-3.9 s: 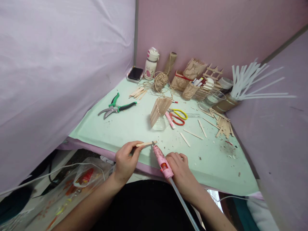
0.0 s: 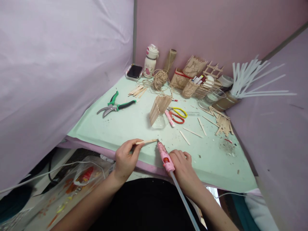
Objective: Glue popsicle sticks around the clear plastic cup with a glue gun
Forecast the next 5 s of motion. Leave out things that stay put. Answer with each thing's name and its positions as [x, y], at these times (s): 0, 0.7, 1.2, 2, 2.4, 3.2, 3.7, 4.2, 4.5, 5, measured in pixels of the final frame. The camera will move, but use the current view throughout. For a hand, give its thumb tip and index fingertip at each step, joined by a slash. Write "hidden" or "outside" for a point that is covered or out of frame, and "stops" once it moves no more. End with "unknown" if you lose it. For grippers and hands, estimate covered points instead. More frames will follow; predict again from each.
pink hot glue gun: [166, 158] [163, 158] [163, 159] [162, 158] [162, 159] [160, 160] [166, 157] [165, 157] stops

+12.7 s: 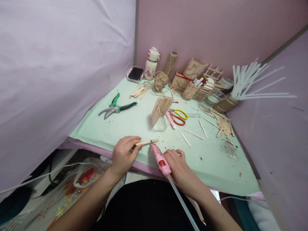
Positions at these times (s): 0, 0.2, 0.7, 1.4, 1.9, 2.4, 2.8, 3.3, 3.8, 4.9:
pink hot glue gun: [161, 160] [163, 159] [163, 161] [168, 160] [169, 157] [165, 159] [163, 161] [161, 163] [164, 159] [168, 160]
right hand: [165, 163]/[163, 167] [167, 163]/[165, 166] [167, 163]/[165, 167] [170, 165]/[168, 166] [171, 160]/[172, 163] [168, 160]/[170, 165] [165, 161]/[168, 166] [165, 162]/[167, 165] [167, 159]/[169, 164] [169, 160]/[170, 164]

